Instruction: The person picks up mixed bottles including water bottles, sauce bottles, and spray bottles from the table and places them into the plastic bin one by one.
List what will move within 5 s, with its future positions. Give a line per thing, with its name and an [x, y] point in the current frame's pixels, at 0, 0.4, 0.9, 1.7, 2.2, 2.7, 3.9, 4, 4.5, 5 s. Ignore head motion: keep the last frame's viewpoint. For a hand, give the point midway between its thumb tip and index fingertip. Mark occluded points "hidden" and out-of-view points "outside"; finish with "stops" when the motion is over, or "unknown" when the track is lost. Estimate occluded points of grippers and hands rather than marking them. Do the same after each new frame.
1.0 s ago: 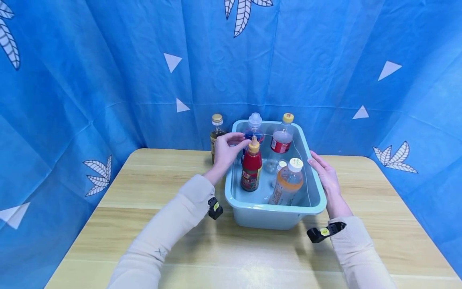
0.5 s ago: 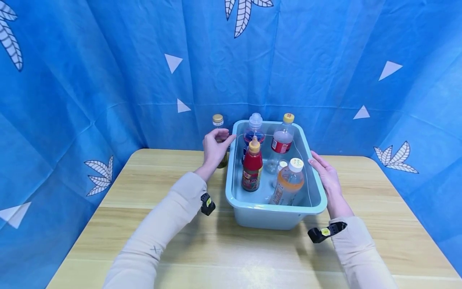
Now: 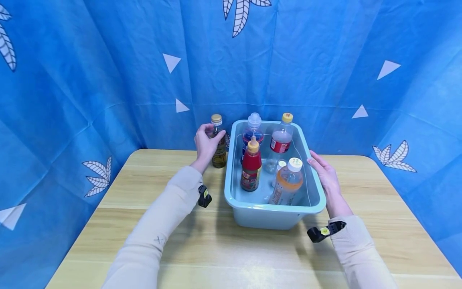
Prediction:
gold-capped bottle of yellow liquid: [219, 142] [219, 142] [218, 142] [218, 142] [217, 142] [215, 145] [210, 140] [210, 138] [211, 132] [222, 129]
left hand: [216, 128] [212, 125] [213, 124] [215, 121] [212, 121] [209, 122] [204, 110] [204, 108] [204, 94] [216, 86]

